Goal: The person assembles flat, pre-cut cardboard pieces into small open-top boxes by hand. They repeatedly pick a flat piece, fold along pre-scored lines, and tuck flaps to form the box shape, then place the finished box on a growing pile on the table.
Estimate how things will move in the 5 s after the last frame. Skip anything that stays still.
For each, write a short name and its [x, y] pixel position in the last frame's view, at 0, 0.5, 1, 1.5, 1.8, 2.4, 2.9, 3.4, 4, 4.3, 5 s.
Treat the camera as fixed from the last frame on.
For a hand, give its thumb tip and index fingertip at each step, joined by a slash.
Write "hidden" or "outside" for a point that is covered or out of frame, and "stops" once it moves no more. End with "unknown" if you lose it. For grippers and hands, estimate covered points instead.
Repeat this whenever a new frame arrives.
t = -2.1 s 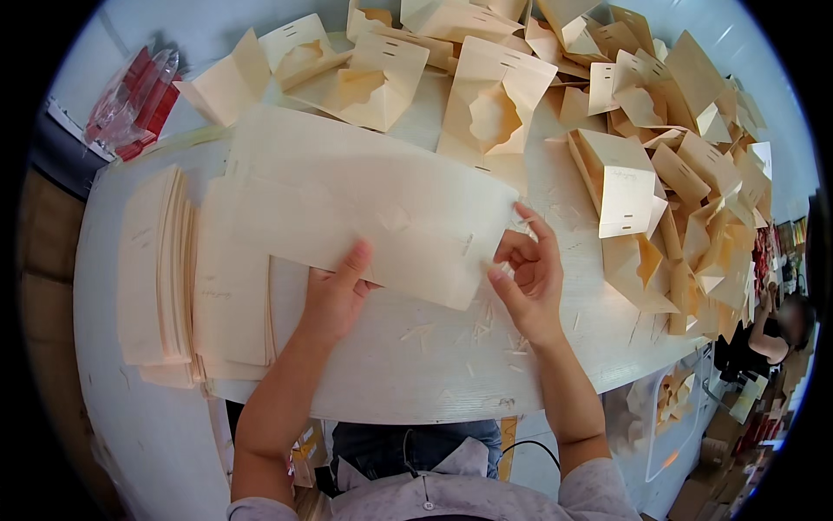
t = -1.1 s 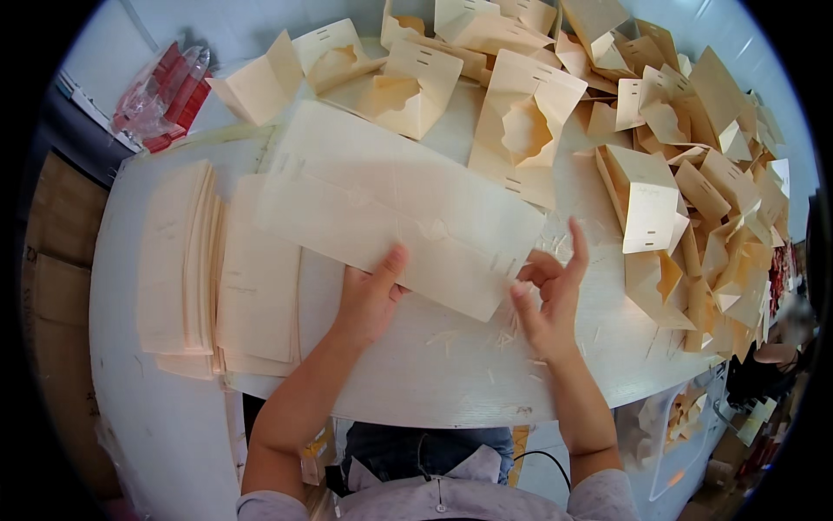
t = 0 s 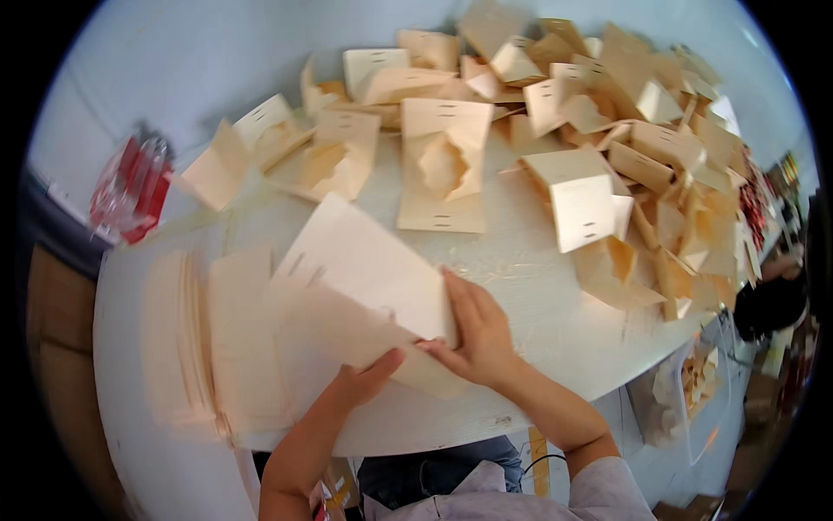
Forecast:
cream die-cut cardboard box blank: [371, 297] [367, 325] [453, 318] [427, 322] [408, 326] [355, 333] [322, 316] [385, 313] [415, 339] [408, 333] [405, 290]
left hand: [396, 354]/[396, 330] [380, 276]/[382, 259] [390, 309]/[393, 296] [476, 344]/[476, 324] [469, 337]/[471, 311] [366, 376]/[358, 337] [340, 361]/[320, 331] [391, 346]/[388, 324] [385, 336]/[382, 317] [382, 333]/[385, 316] [400, 325]/[397, 315]
right hand: [424, 342]/[452, 267] [395, 347]/[424, 294] [411, 302]/[424, 273] [415, 288]/[426, 259] [410, 300]/[422, 276] [425, 365]/[433, 304] [431, 370]/[454, 275] [452, 333]/[431, 275] [465, 333]/[451, 278] [454, 333]/[465, 270] [412, 371]/[441, 288]

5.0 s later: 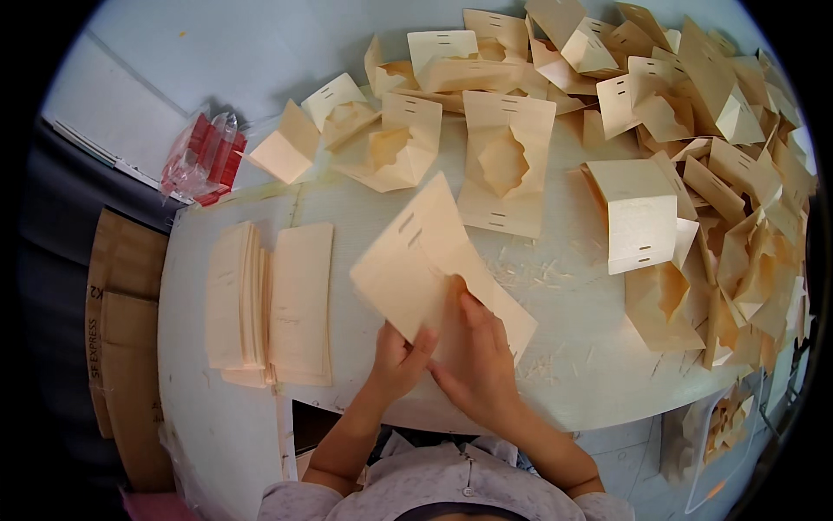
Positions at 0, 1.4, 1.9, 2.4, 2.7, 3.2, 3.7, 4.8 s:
cream die-cut cardboard box blank: [440, 287] [410, 320] [413, 319] [426, 335] [435, 344] [438, 351] [424, 355] [411, 377]
left hand: [429, 319]/[431, 307] [367, 401]/[391, 251] [341, 342]/[424, 261] [354, 334]/[428, 275] [369, 323]/[441, 285] [384, 295]/[453, 290] [381, 295]/[441, 288] [390, 294]/[436, 301]
right hand: [434, 361]/[471, 292] [435, 411]/[426, 352] [445, 392]/[434, 351] [457, 375]/[458, 364] [460, 384]/[461, 375] [452, 379]/[453, 362] [427, 376]/[434, 359] [433, 375]/[434, 339]

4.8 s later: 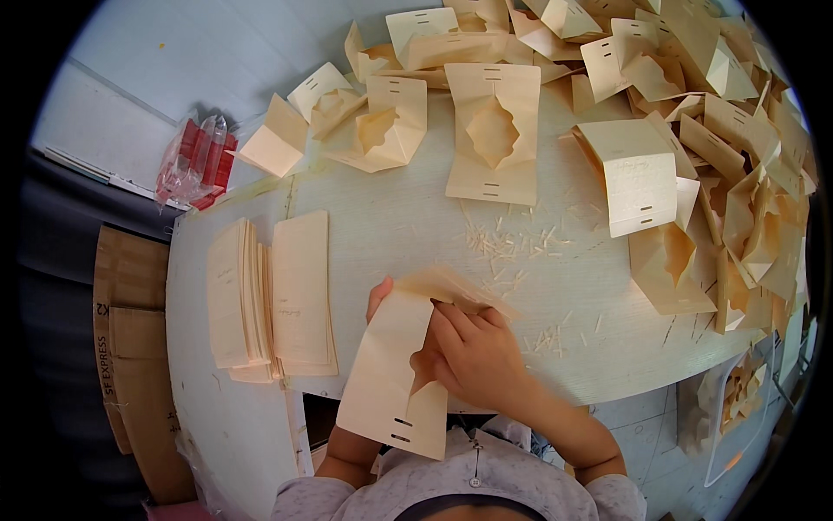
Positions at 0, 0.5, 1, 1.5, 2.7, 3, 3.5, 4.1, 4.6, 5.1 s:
cream die-cut cardboard box blank: [414, 358] [415, 362] [439, 323] [455, 324] [440, 336] [442, 335] [437, 330] [447, 340] [454, 349] [447, 351]
left hand: [386, 275]/[434, 278] [399, 280]/[439, 276] [404, 289]/[430, 255] [424, 301]/[436, 260] [388, 303]/[415, 255] [354, 327]/[410, 255] [389, 293]/[407, 253] [383, 374]/[435, 267] [433, 406]/[450, 290] [448, 422]/[440, 318]
right hand: [437, 355]/[434, 317] [438, 366]/[439, 331] [434, 347]/[445, 338] [451, 348]/[452, 343] [428, 400]/[408, 356] [430, 403]/[431, 373] [428, 389]/[426, 378] [456, 359]/[451, 336] [458, 374]/[457, 333] [461, 382]/[465, 346]

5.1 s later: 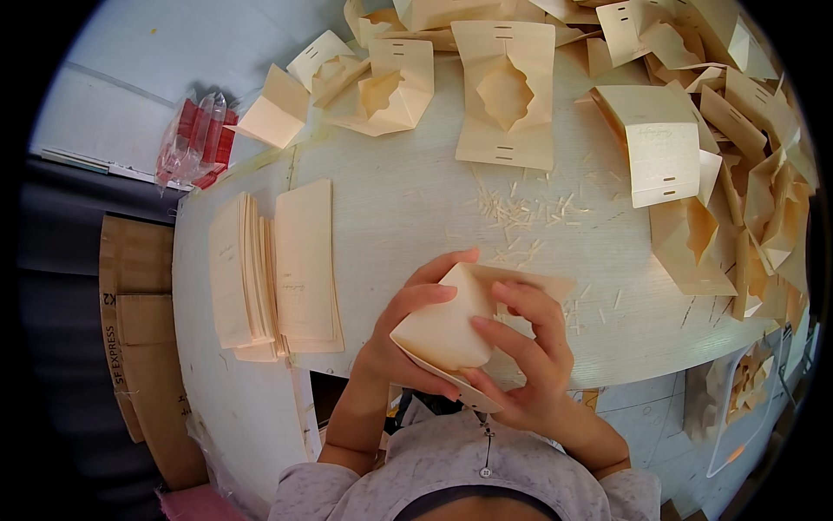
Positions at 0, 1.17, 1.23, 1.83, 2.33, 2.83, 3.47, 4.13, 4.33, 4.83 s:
cream die-cut cardboard box blank: [458, 328] [461, 363] [461, 362] [457, 345] [458, 343] [423, 303] [427, 324] [470, 321] [488, 310] [495, 301]
left hand: [458, 407]/[451, 291] [460, 373]/[453, 336] [459, 375]/[450, 340] [461, 372]/[448, 369] [481, 399]/[441, 320] [333, 310]/[358, 229] [344, 284]/[356, 234] [423, 337]/[430, 277] [438, 316]/[441, 274] [456, 277]/[460, 270]
right hand: [473, 362]/[479, 323] [475, 395]/[501, 378] [476, 396]/[500, 376] [486, 384]/[494, 355] [488, 371]/[494, 353] [469, 378]/[497, 328] [467, 362]/[480, 340] [570, 338]/[585, 258] [532, 323]/[548, 261] [536, 278]/[529, 278]

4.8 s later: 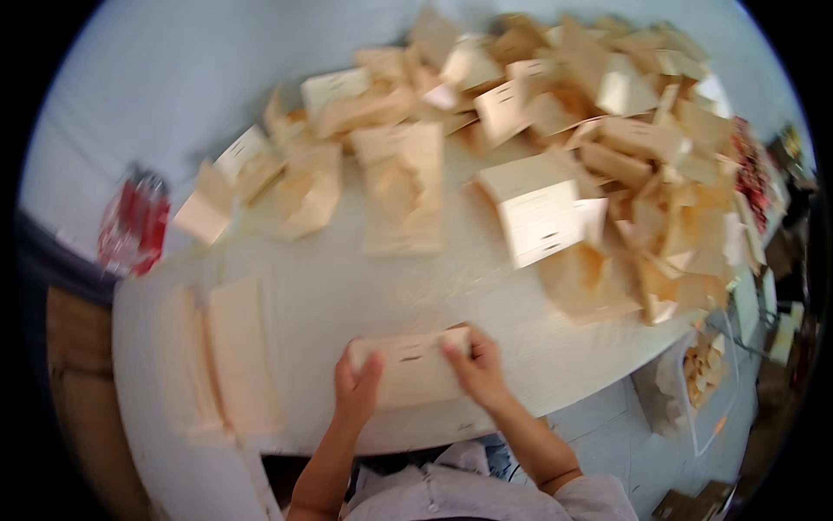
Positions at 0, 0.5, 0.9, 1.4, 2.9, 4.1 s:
cream die-cut cardboard box blank: [410, 367] [422, 366] [418, 363] [411, 358] [430, 389] hidden
left hand: [373, 352]/[376, 346] [370, 345]/[385, 351] [364, 346]/[378, 355] [369, 339]/[372, 331] [378, 367]/[378, 344] [258, 384]/[213, 357]
right hand: [441, 342]/[436, 344] [462, 340]/[452, 340] [468, 335]/[450, 337] [462, 340]/[451, 348] [466, 416]/[483, 381] [565, 352]/[569, 332]

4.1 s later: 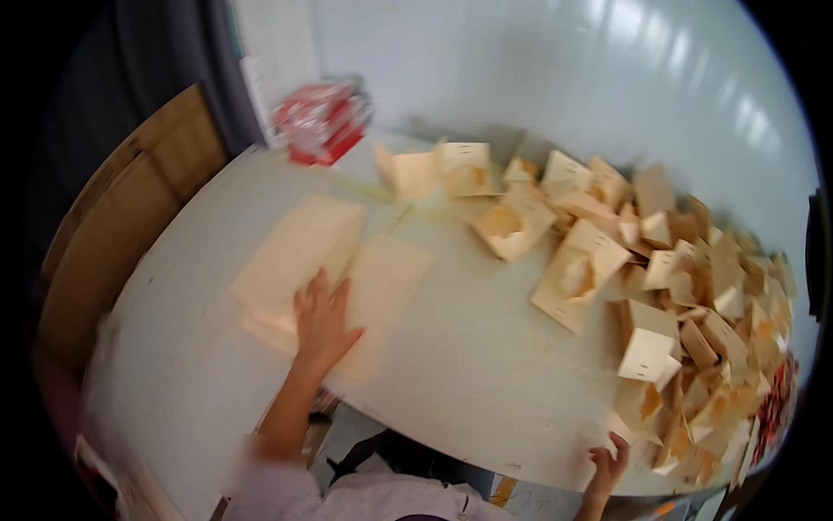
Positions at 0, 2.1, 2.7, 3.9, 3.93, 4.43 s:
cream die-cut cardboard box blank: [297, 260] [437, 171] [518, 316] [495, 385] [496, 386] [546, 335]
left hand: [362, 332]/[344, 282] [403, 278]/[381, 247] [484, 342]/[479, 298] [488, 381]/[502, 367] [487, 386]/[501, 372] [427, 291]/[494, 294]
right hand: [602, 451]/[612, 438] [562, 419]/[590, 400] [511, 351]/[533, 318] [568, 362]/[561, 354] [569, 361]/[563, 354] [605, 360]/[602, 358]

